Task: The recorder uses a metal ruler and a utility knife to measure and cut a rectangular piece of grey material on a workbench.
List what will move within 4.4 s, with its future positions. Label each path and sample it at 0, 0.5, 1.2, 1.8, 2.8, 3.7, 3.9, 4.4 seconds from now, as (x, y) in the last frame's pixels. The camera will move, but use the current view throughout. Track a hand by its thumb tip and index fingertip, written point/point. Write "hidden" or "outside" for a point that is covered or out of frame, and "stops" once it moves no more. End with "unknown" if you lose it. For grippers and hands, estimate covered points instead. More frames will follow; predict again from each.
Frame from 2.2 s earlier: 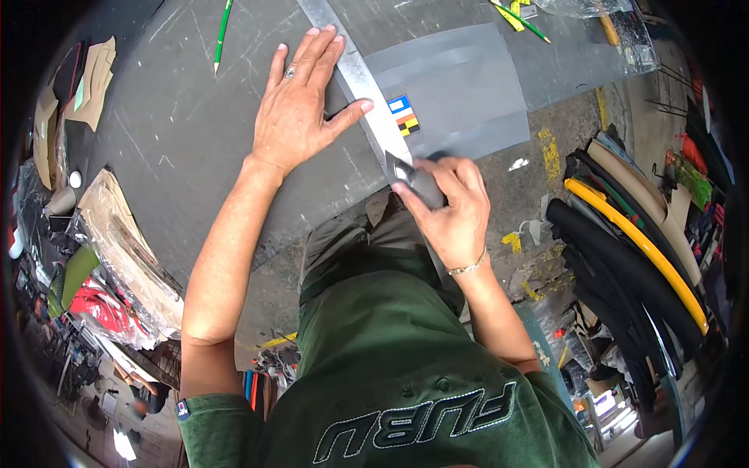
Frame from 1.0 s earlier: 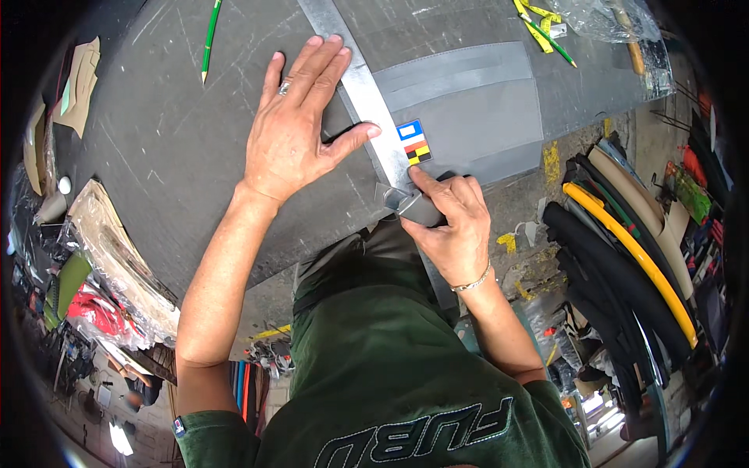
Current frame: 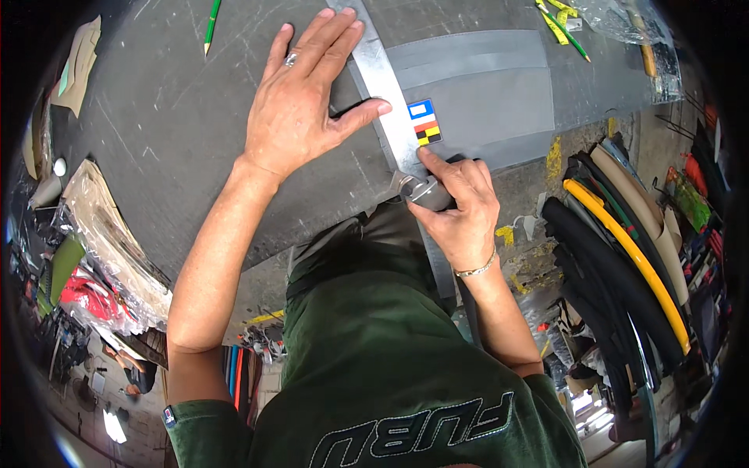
long metal ruler: (389, 103) (381, 104) (381, 102) (381, 104) (389, 117) stops
black utility knife with red end: (428, 193) (422, 196) (423, 197) (424, 198) (413, 102) (416, 102) (412, 99) (415, 109)
right hand: (423, 197)/(425, 152) (415, 198)/(421, 151) (410, 191)/(420, 153) (411, 192)/(420, 151) (434, 135)/(425, 76) (441, 133)/(421, 74) (441, 134)/(421, 73) (444, 142)/(422, 80)

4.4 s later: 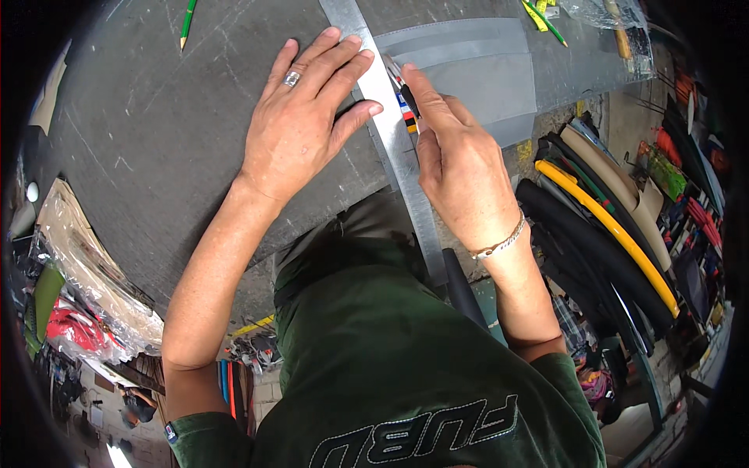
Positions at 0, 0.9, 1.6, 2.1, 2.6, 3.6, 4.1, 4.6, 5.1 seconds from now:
long metal ruler: (385, 105) (393, 130) (395, 124) (394, 124) (392, 123) (391, 120) outside (590, 25) (590, 25)
black utility knife with red end: (408, 96) hidden (374, 23) (373, 24) (372, 25) (445, 184) (551, 6) (422, 35) (457, 8)
grey rectangular material with colourful patch: (465, 82) (465, 82) (465, 82) (465, 82) (465, 82) (465, 82) (449, 89) (412, 91) (390, 107)

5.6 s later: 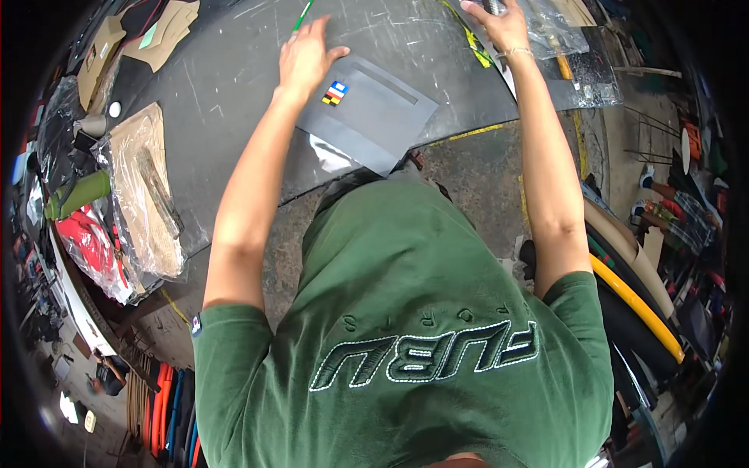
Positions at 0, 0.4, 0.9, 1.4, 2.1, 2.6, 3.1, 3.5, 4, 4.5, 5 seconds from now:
long metal ruler: (482, 44) (482, 44) (482, 44) (482, 44) (482, 44) (499, 54) (489, 42) (456, 55) (390, 92) (399, 95) (399, 96)
black utility knife with red end: (495, 6) (528, 112) (539, 99) (546, 118) (531, 106) (528, 105) (515, 88) (506, 131) (424, 197) (440, 188) (436, 164)
grey rectangular material with colourful patch: (367, 113) (367, 112) (363, 99) (363, 101) (371, 101) (323, 95) (349, 97) (365, 94) (359, 100) stops
left hand: (349, 58)/(334, 29) (355, 134)/(328, 103) (397, 107)/(384, 75) (401, 105)/(381, 69) (343, 71)/(323, 52) (321, 137)/(323, 142) (364, 124)/(356, 90) (384, 113)/(366, 74) (377, 84)/(367, 50) (382, 89)/(378, 52) (387, 89)/(376, 45)
right hand: (491, 4)/outside (557, 110)/(556, 104) (558, 124)/(543, 112) (555, 129)/(550, 106) (523, 107)/(539, 113) (515, 111)/(534, 115) (513, 95)/(528, 84) (482, 131)/(511, 140) (409, 201)/(431, 202) (424, 179)/(427, 184) (419, 158)/(421, 163)

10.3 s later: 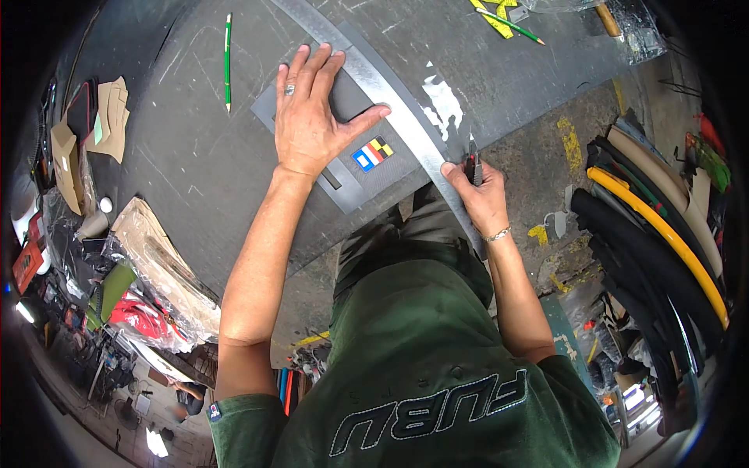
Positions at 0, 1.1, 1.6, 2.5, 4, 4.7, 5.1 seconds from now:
long metal ruler: (396, 113) (402, 113) (400, 119) (406, 126) stops

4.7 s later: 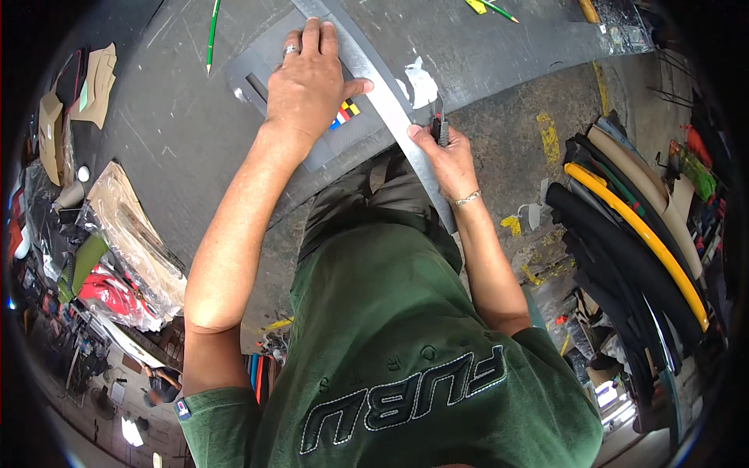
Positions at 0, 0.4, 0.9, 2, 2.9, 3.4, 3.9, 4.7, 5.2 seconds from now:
black utility knife with red end: (440, 128) (442, 130) (442, 129) (444, 130) (439, 124) (441, 122) (430, 109) (433, 111) (440, 118)
right hand: (413, 130)/(422, 142) (416, 130)/(421, 141) (416, 127)/(425, 141) (416, 131)/(421, 139) (414, 127)/(423, 136) (414, 126)/(417, 130) (409, 116)/(411, 119) (410, 120)/(415, 128) (413, 124)/(421, 133)

